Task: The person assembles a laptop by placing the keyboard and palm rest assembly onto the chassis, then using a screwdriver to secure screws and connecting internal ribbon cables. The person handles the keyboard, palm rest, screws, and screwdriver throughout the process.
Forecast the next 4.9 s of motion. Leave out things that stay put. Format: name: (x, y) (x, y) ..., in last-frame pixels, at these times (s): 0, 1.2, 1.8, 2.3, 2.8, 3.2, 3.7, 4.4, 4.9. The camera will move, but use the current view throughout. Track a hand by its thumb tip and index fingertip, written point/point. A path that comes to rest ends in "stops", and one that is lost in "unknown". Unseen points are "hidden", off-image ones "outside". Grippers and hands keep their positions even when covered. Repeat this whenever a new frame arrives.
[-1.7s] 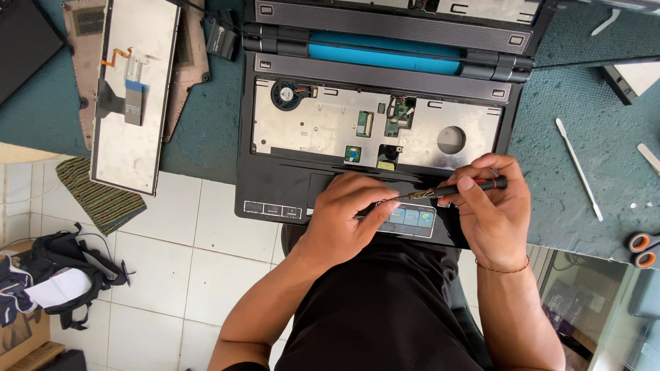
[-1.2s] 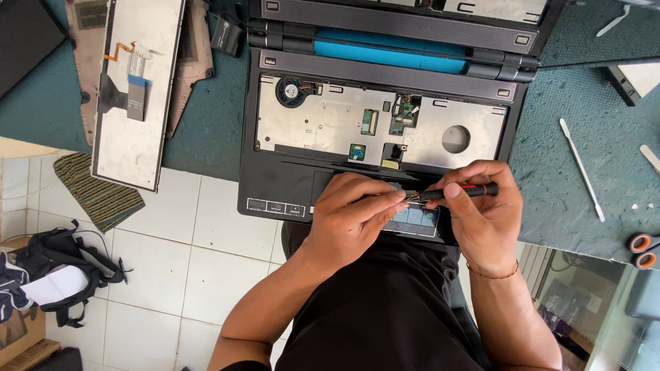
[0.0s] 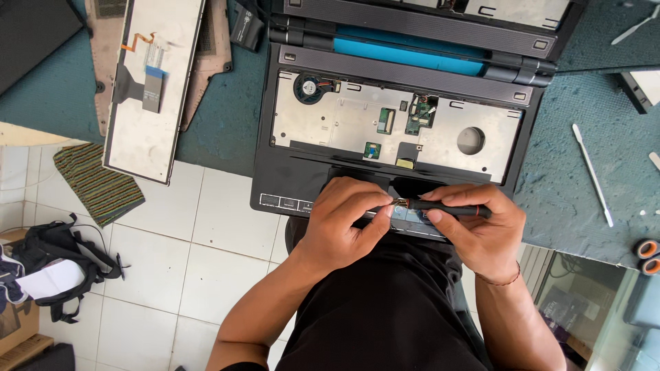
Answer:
black and red screwdriver with brass collar: (439, 207) (542, 226) (522, 218) (567, 171) (560, 154) (557, 158) (559, 156) (563, 157) (571, 164)
left hand: (388, 203)/(390, 204) (511, 217)/(512, 215) (499, 211)/(499, 210) (327, 127)/(318, 110) (284, 116)/(259, 92) (291, 118)/(258, 91) (292, 120)/(259, 93) (287, 136)/(256, 101) (362, 152)/(346, 131)
right hand: (431, 212)/(448, 205) (503, 215)/(504, 211) (497, 209)/(489, 210) (565, 159)/(569, 159) (558, 143)/(560, 134) (553, 143)/(553, 143) (560, 142)/(561, 138) (554, 149)/(565, 131) (566, 152)/(568, 155)

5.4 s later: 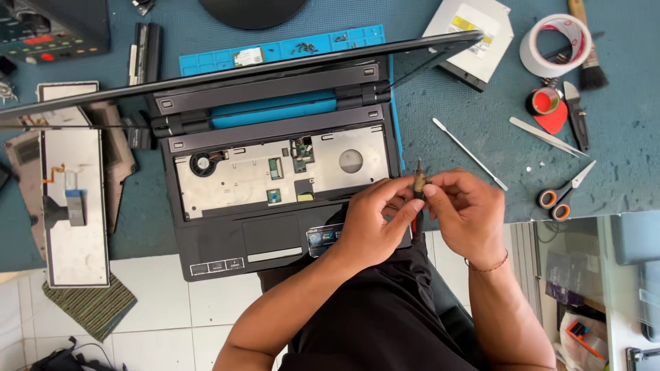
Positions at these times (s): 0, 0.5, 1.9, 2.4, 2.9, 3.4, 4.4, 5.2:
black and red screwdriver with brass collar: (418, 200) (388, 194) (409, 194) (407, 194) (404, 177) (406, 176) (390, 188) (327, 218)
left hand: (418, 201)/(415, 175) (391, 187)/(388, 174) (411, 191)/(411, 168) (407, 191)/(405, 168) (405, 172)/(404, 151) (406, 173)/(405, 155) (390, 183)/(389, 164) (287, 243)/(255, 220)
right hand: (430, 184)/(430, 185) (439, 184)/(437, 188) (419, 172)/(419, 171) (418, 171)/(415, 176) (411, 161)/(407, 156) (418, 161)/(416, 168) (460, 98)/(457, 99) (338, 222)/(333, 210)

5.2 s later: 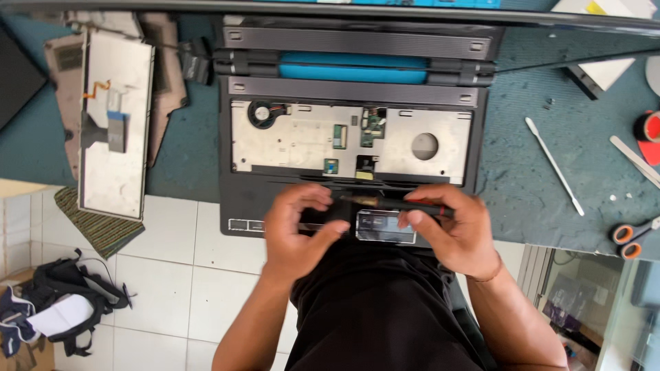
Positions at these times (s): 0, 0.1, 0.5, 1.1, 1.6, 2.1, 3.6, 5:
black and red screwdriver with brass collar: (396, 204) (406, 196) (367, 175) (234, 151) (221, 153) (204, 171) hidden hidden
left hand: (349, 222)/(318, 190) (292, 202)/(267, 187) (219, 191)/(213, 173) (230, 191)/(220, 164) (230, 192)/(218, 164) (228, 192)/(215, 166) (228, 196)/(219, 171) (232, 193)/(216, 164)
right hand: (408, 211)/(405, 197) (415, 199)/(413, 185) (374, 181)/(391, 161) (237, 155)/(238, 140) (223, 156)/(222, 146) (203, 177)/(201, 153) (221, 166)/(200, 178) (198, 192)/(193, 175)

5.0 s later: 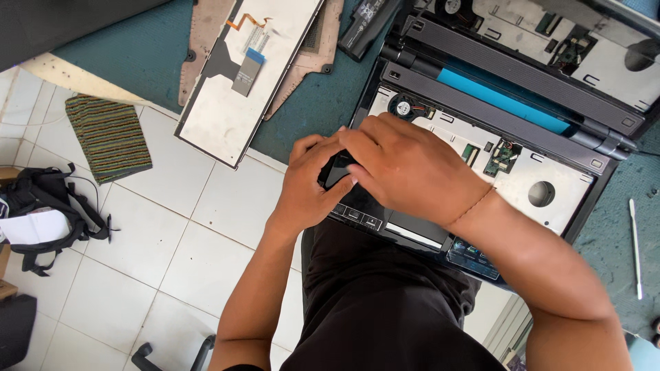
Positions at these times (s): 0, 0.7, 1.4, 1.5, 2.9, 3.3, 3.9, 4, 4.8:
right hand: (350, 167)/(355, 149) (351, 156)/(355, 153) (347, 145)/(356, 148) (352, 137)/(360, 144) (359, 144)/(354, 130) (361, 157)/(348, 154) (361, 152)/(352, 150) (361, 154)/(344, 150) (357, 147)/(351, 139)

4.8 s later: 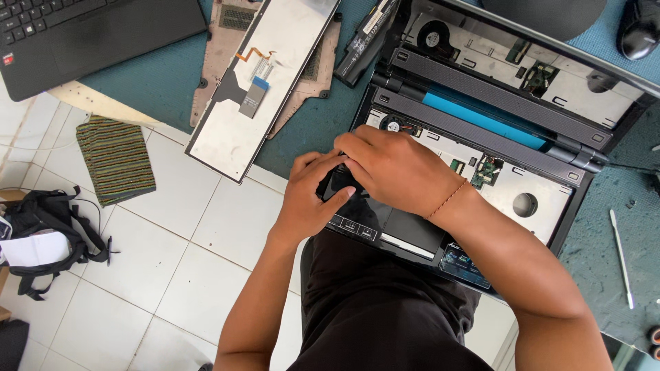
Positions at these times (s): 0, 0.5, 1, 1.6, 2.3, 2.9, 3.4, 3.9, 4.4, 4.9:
black and red screwdriver with brass collar: hidden hidden hidden hidden hidden (431, 158) (512, 211) (548, 283) (622, 291) (645, 288)
left hand: (352, 189)/(345, 158) (353, 189)/(346, 158) (352, 188)/(345, 156) (351, 188)/(345, 155) (351, 188)/(345, 155) (354, 189)/(348, 158) (367, 183)/(362, 160) (534, 269)/(535, 265) (593, 260)/(585, 259) (636, 253)/(632, 253)
right hand: (351, 161)/(346, 153) (352, 160)/(351, 152) (350, 161)/(346, 156) (350, 161)/(345, 159) (353, 163)/(346, 160) (437, 153)/(444, 130) (526, 205)/(537, 209) (559, 283)/(574, 293) (610, 283)/(614, 275) (629, 277)/(640, 275)

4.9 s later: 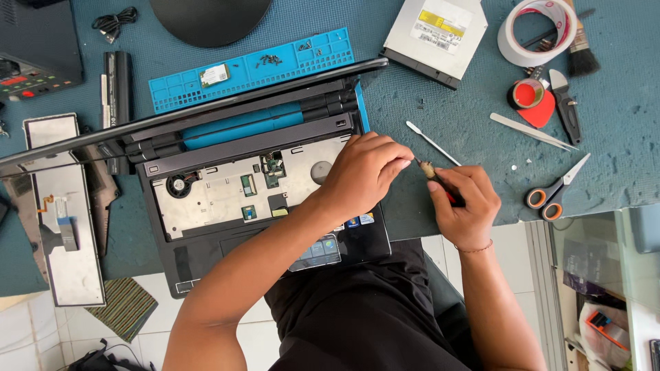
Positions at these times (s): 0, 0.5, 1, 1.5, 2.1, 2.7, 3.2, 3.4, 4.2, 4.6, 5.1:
black and red screwdriver with brass collar: (440, 182) (431, 191) (424, 189) (420, 184) (418, 181) (421, 176) (420, 173) (418, 173) (403, 163) stops
left hand: (406, 162)/(408, 162) (411, 175)/(413, 175) (394, 178)/(394, 180) (309, 232)/(307, 236) (251, 236)/(247, 225) (213, 226)/(211, 223) (176, 244)/(142, 214) (156, 241)/(140, 212) (162, 229)/(155, 212) stops
right hand: (432, 177)/(439, 171) (418, 185)/(423, 176) (417, 182)/(421, 176) (412, 178)/(416, 178) (405, 175)/(413, 169) (410, 166)/(411, 168) (409, 164)/(413, 166) (406, 162)/(411, 163) (390, 152)/(395, 148) stops

